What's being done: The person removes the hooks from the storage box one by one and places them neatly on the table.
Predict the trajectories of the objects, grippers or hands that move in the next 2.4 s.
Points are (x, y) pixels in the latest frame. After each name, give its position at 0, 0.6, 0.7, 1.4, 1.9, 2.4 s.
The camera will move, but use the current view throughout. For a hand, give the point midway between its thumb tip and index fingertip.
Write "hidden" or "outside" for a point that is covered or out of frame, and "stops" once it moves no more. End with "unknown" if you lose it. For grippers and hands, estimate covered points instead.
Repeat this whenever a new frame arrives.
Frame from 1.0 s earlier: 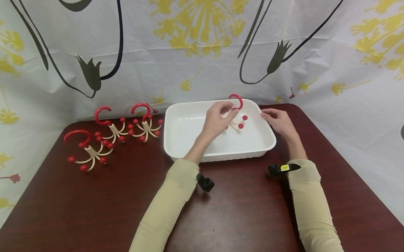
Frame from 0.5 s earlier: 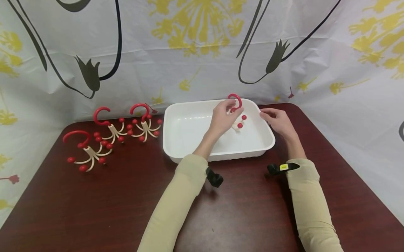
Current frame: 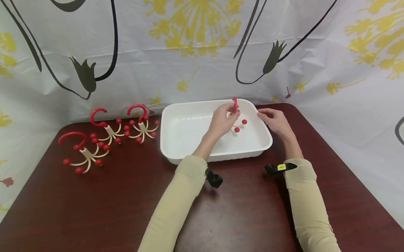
red and cream multi-prong hook: (234, 119) (234, 124) (233, 122) (219, 114) (202, 113) (186, 114)
left hand: (243, 110) (240, 108) (238, 107) (220, 99) (200, 97) (182, 97)

